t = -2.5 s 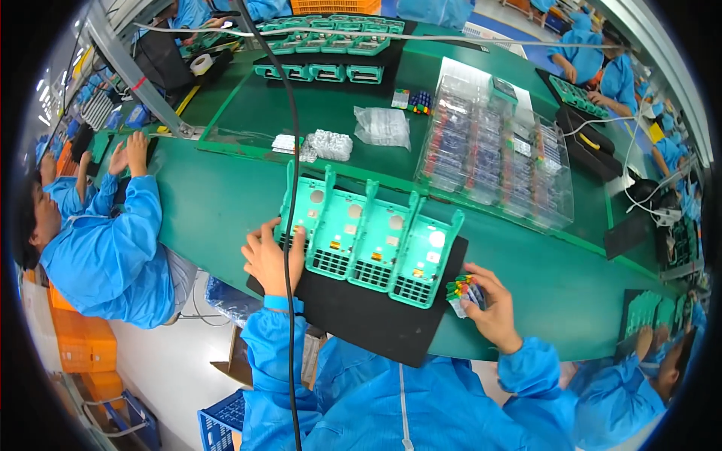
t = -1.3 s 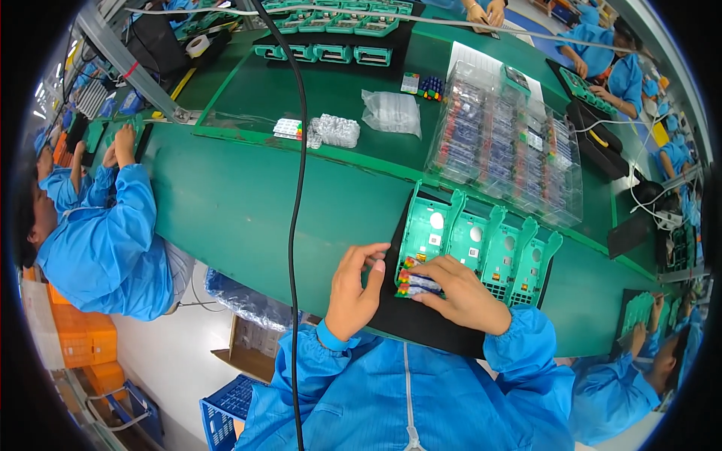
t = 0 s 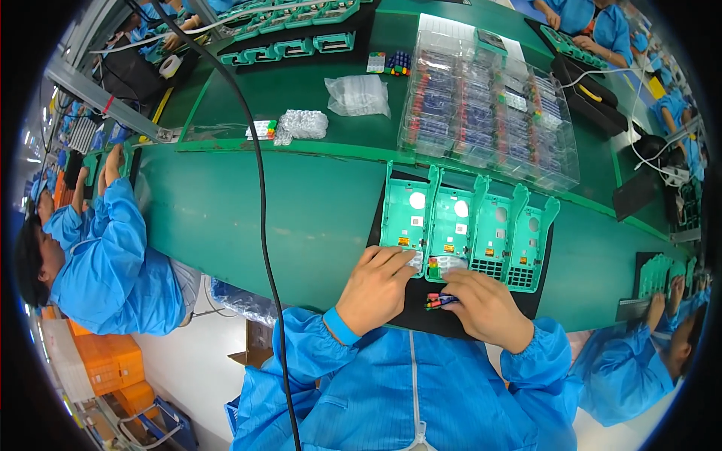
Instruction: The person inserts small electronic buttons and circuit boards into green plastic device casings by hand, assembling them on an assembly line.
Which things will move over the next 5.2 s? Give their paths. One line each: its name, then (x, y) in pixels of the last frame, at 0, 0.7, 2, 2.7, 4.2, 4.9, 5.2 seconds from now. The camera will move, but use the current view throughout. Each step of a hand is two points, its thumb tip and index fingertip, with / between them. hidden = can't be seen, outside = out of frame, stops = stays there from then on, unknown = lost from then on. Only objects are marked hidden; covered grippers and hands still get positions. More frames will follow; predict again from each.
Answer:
bunch of keypads with colored buttons: (443, 300) (484, 278) (523, 279) stops
small bunch of translucent keypad membranes: (303, 122) (303, 122) (303, 122) (311, 120) (444, 285) (487, 277) (498, 286)
left hand: (398, 279)/(414, 270) (433, 292)/(449, 278) (471, 299)/(491, 275) (478, 312)/(491, 299) (401, 262)/(401, 250) (438, 268)/(438, 265) (479, 273)/(480, 263)
right hand: (452, 304)/(451, 285) (489, 291)/(488, 272) (529, 288)/(525, 274) (319, 123)/(319, 112) (459, 303)/(455, 285) (499, 294)/(497, 266) (511, 304)/(513, 278)

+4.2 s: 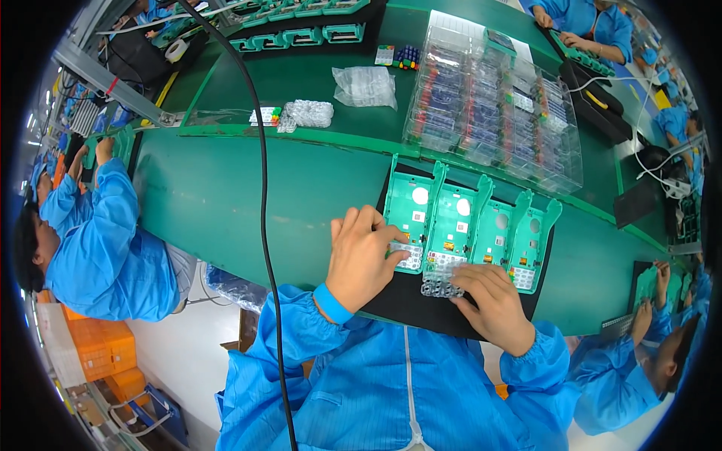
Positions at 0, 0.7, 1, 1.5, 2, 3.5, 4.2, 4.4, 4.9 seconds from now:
small bunch of translucent keypad membranes: (442, 281) (488, 274) (502, 283) (525, 279) (525, 276) hidden hidden hidden (527, 277)
small clear plastic bag: (364, 87) (364, 87) (364, 87) (364, 87) (364, 87) (388, 216) (437, 244) (437, 240) (464, 251)
thick stack of translucent keypad membranes: (367, 88) (367, 88) (367, 88) (367, 88) (367, 88) (390, 223) (438, 245) (444, 240) (466, 254)
left hand: (400, 256)/(401, 244) (437, 263)/(437, 260) (478, 271)/(479, 260) (480, 278)/(480, 276) (478, 278)/(477, 281) (402, 261)/(338, 168) (441, 278)/(416, 179) (432, 274)/(436, 191) (452, 283)/(464, 226)
right hand: (457, 300)/(453, 282) (497, 292)/(497, 264) (509, 303)/(512, 277) (529, 292)/(528, 271) (524, 302)/(524, 282) (406, 262)/(383, 160) (465, 272)/(458, 222) (454, 276)/(457, 204) (497, 244)/(462, 207)

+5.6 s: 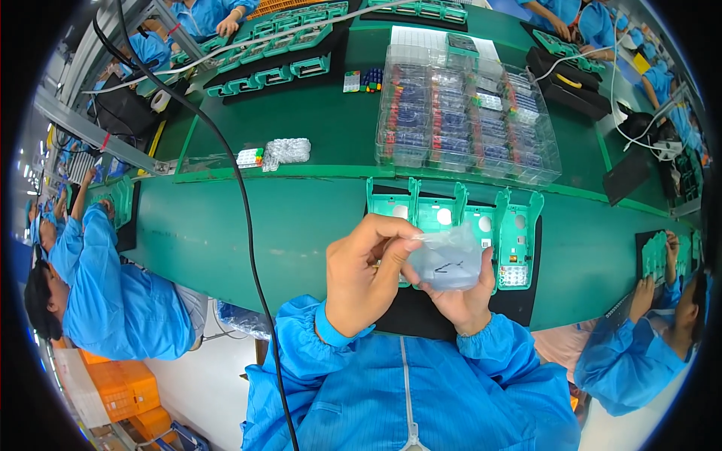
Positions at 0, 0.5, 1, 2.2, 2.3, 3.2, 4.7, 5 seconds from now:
black mat with four green casings: (451, 254) (451, 254) (451, 254) (451, 254) (451, 254) (451, 254) (455, 263) (506, 265)
small clear plastic bag: (444, 257) (433, 185) (441, 219) (309, 323) (293, 333) hidden hidden hidden
thick stack of translucent keypad membranes: (446, 267) (430, 269) (411, 271) (340, 133) (340, 122) (334, 126) stops
left hand: (413, 242)/(411, 235) (397, 253)/(393, 216) (423, 268)/(407, 252) (295, 312)/(289, 318) (274, 321)/(271, 326) (279, 280)/(274, 276) (385, 280)/(367, 228) (448, 284)/(437, 232)
right hand: (494, 244)/(446, 225) (473, 256)/(426, 229) (405, 324)/(396, 229) (356, 153)/(346, 120) (356, 139)/(346, 108) (349, 140)/(322, 75) (482, 316)/(480, 290) (535, 304)/(534, 287)

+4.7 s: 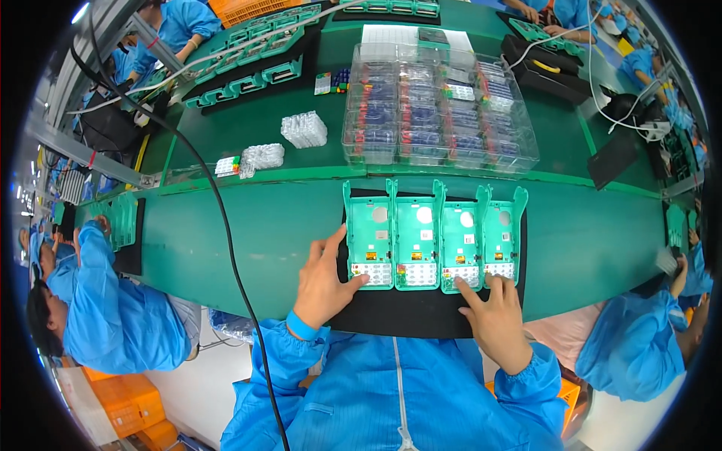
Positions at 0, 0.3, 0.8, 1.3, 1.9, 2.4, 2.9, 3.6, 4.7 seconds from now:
black mat with four green casings: (431, 257) (484, 256) (569, 247) (638, 251) stops
black mat with four green casings: (117, 228) (117, 228) (117, 228) (117, 228) (117, 228) (117, 228) (117, 228) (297, 257) (390, 247)
bunch of keypads with colored buttons: hidden hidden hidden hidden (499, 92) (501, 54) (365, 254) (383, 271) (447, 308)
left hand: (363, 279)/(342, 228) (429, 279)/(412, 227) (536, 273)/(529, 227) (422, 279)/(423, 276) (374, 298)/(371, 295) (376, 297)/(373, 293) (229, 299)/(231, 294) (261, 267)/(216, 245) unknown
right hand: (466, 310)/(462, 283) (522, 294)/(520, 277) (566, 274)/(577, 246) (507, 98)/(497, 81) (508, 107)/(499, 92) (502, 70)/(492, 45) (383, 258)/(355, 237) (385, 288)/(377, 259) (458, 318)/(445, 290)

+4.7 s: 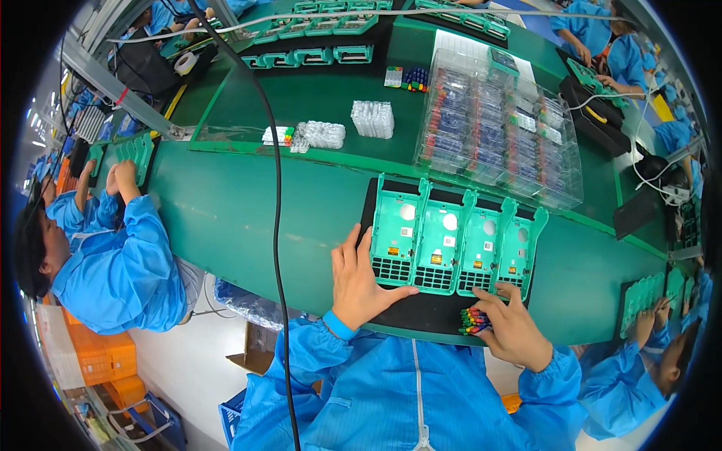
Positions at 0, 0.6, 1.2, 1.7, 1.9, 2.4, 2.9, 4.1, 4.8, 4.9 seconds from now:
bunch of keypads with colored buttons: (475, 321) (384, 275) (432, 279) (428, 304) (425, 304) (474, 286) (474, 294) (510, 286) stops
right hand: (481, 333)/(478, 304) (394, 284)/(389, 262) (441, 286)/(435, 267) (434, 314)/(439, 294) (435, 314)/(435, 294) (472, 293)/(470, 279) (478, 305)/(477, 286) (518, 293)/(518, 272) (521, 296)/(515, 281) (525, 294)/(519, 279)

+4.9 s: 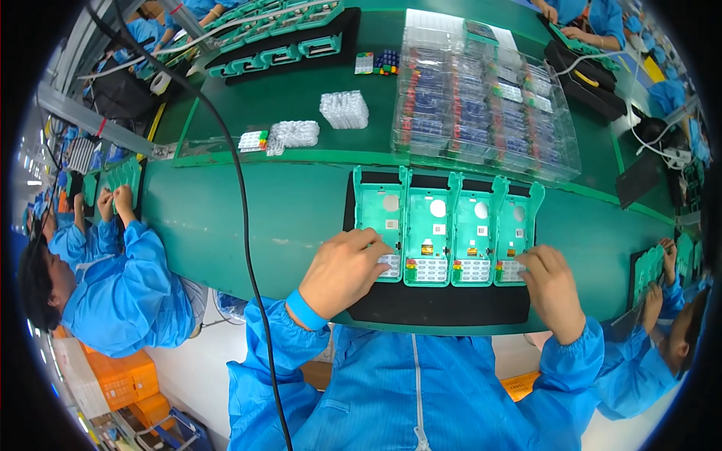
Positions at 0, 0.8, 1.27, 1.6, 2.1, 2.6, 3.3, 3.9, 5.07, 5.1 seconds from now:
small bunch of translucent keypad membranes: hidden (345, 100) (356, 170) (393, 259) (431, 268) (425, 284) (509, 264) (509, 272) stops
left hand: (383, 270)/(387, 254) (356, 250)/(350, 250) (341, 250)/(337, 250) (367, 256)/(363, 239) (384, 266)/(382, 254) (386, 263)/(386, 254) (466, 266)/(471, 252) (468, 270)/(471, 265) (473, 271)/(476, 263) (473, 272)/(476, 264)
right hand: (527, 276)/(519, 261) (354, 115)/(352, 100) (372, 191)/(367, 167) (409, 278)/(407, 260) (442, 287)/(441, 269) (440, 302)/(432, 282) (508, 282)/(509, 250) (520, 278)/(516, 263) (516, 281)/(512, 278) (517, 281)/(512, 279)

